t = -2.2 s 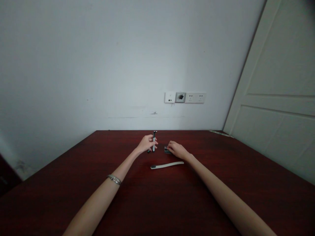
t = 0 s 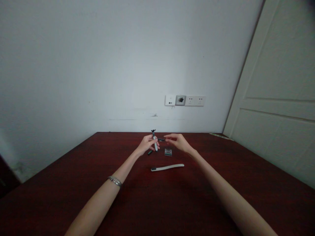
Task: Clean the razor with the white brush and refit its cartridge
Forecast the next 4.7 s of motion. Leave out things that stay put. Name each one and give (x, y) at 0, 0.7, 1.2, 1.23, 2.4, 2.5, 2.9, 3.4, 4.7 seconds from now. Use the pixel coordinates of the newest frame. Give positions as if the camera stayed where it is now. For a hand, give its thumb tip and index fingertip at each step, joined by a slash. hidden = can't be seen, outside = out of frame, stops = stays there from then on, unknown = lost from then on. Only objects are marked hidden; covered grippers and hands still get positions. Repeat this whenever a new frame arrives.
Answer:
grey and black razor handle: (155, 141) (154, 142) (157, 144) (158, 145) (161, 146) stops
left hand: (159, 140)/(157, 140) (158, 141)/(158, 139) (162, 145)/(158, 144) (163, 146)/(159, 145) (167, 148)/(159, 148) (167, 148)/(159, 148) (166, 148)/(160, 148) (165, 147)/(160, 147) (165, 148)/(163, 149)

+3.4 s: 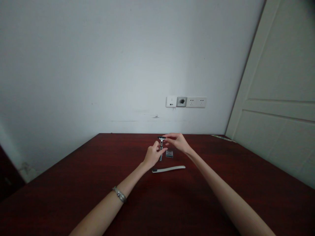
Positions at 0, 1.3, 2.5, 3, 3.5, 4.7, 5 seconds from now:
grey and black razor handle: (161, 149) (161, 149) (159, 148) (157, 145) (156, 146) (160, 155) (160, 156)
black and green razor cartridge: (162, 138) (162, 139) (162, 138) (157, 135) (155, 134) (160, 146) (160, 147)
left hand: (166, 149)/(161, 149) (166, 149)/(164, 150) (164, 147)/(162, 149) (159, 140)/(161, 139) (159, 139)/(160, 142) (148, 140)/(149, 141) (147, 138)/(148, 140)
right hand: (165, 140)/(162, 138) (165, 142)/(162, 140) (165, 142)/(162, 138) (165, 141)/(164, 144) (157, 151)/(160, 155) (159, 159)/(162, 160) (159, 159)/(162, 160)

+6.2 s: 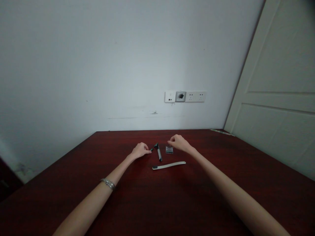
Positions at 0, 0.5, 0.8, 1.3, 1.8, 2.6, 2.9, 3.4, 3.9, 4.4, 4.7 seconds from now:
black and green razor cartridge: (152, 149) (151, 150) (151, 148) (163, 146) (166, 145) (169, 149) (169, 150) (169, 151) (169, 151) (169, 151) hidden
left hand: (151, 152)/(148, 152) (150, 152)/(150, 152) (149, 149)/(149, 150) (161, 147)/(162, 147) (163, 147)/(164, 145) (154, 144)/(154, 144) (154, 145)/(154, 145) (154, 145)/(155, 146) (152, 146)/(152, 147) (145, 150)/(146, 152) (155, 151)/(153, 154)
right hand: (169, 142)/(171, 146) (172, 142)/(174, 147) (171, 140)/(171, 144) (167, 148)/(165, 145) (169, 147)/(168, 146) (171, 150)/(172, 150) (171, 150)/(171, 150) (171, 150)/(171, 149) (169, 153)/(168, 144) (173, 165)/(168, 158) (175, 166)/(172, 164)

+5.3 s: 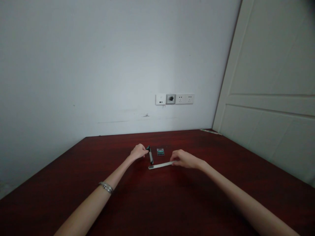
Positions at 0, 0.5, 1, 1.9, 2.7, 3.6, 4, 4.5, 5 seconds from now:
grey and black razor handle: (151, 156) (152, 157) (151, 156) (176, 141) (187, 149) (208, 147) (206, 147) (205, 147) hidden
white toothbrush: (166, 164) (203, 151) (203, 152) (207, 151) stops
black and green razor cartridge: (148, 149) (150, 148) (151, 147) (176, 131) (183, 137) (202, 140) (200, 140) stops
left hand: (148, 151)/(146, 156) (153, 155)/(150, 154) (153, 154)/(150, 154) (179, 145)/(174, 149) (188, 145)/(186, 150) (163, 153)/(161, 147) (161, 155)/(161, 147) (160, 155)/(161, 147) (164, 154)/(164, 146)
right hand: (173, 164)/(172, 164) (204, 153)/(204, 155) (205, 155)/(205, 157) (175, 157)/(179, 162) (188, 156)/(188, 158) (211, 151)/(211, 153) (209, 151)/(210, 153) (208, 151)/(209, 152) (194, 151)/(191, 144)

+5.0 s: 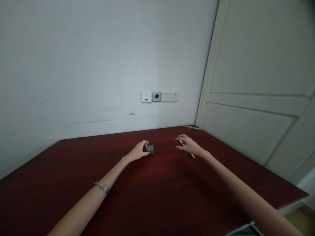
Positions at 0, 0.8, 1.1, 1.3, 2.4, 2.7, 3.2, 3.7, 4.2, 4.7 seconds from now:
clear plastic cartridge case: (150, 149) (167, 150) (189, 137) (194, 140) (193, 143) stops
left hand: (149, 153)/(149, 144) (162, 158)/(161, 144) (148, 150)/(147, 143) (144, 149)/(144, 144) (133, 154)/(132, 149) (129, 154)/(126, 149) (128, 154)/(126, 149) stops
right hand: (177, 147)/(175, 140) (172, 155)/(169, 147) (193, 143)/(189, 137) (198, 143)/(193, 138) (187, 135)/(187, 130) (165, 134)/(166, 130) (146, 150)/(147, 144) (147, 150)/(147, 148) (162, 140)/(161, 138) (185, 148)/(187, 149)

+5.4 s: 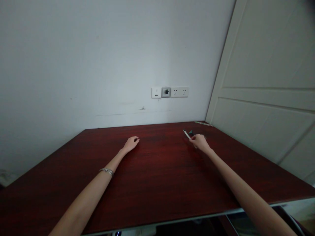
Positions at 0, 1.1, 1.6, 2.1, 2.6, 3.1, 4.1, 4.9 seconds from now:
grey and black razor handle: (195, 138) (195, 138) (195, 137) (195, 136) (195, 136) (175, 131) (140, 137) (140, 145)
white toothbrush: (190, 139) (156, 139) (149, 146) stops
black and green razor cartridge: (191, 132) (191, 132) (191, 132) (190, 132) (191, 132) (171, 124) (138, 129) (139, 138)
left hand: (139, 139)/(140, 139) (157, 133)/(155, 138) (152, 140)/(147, 145) (151, 142)/(147, 146) (152, 143)/(148, 146) (152, 137)/(150, 141) (141, 133)/(140, 138) (141, 142)/(138, 145)
right hand: (190, 140)/(191, 142) (155, 141)/(156, 143) (193, 134)/(193, 135) (195, 138)/(198, 138) (196, 139)/(197, 139) (176, 133)/(175, 134) (177, 131)/(177, 131) (198, 140)/(198, 134)

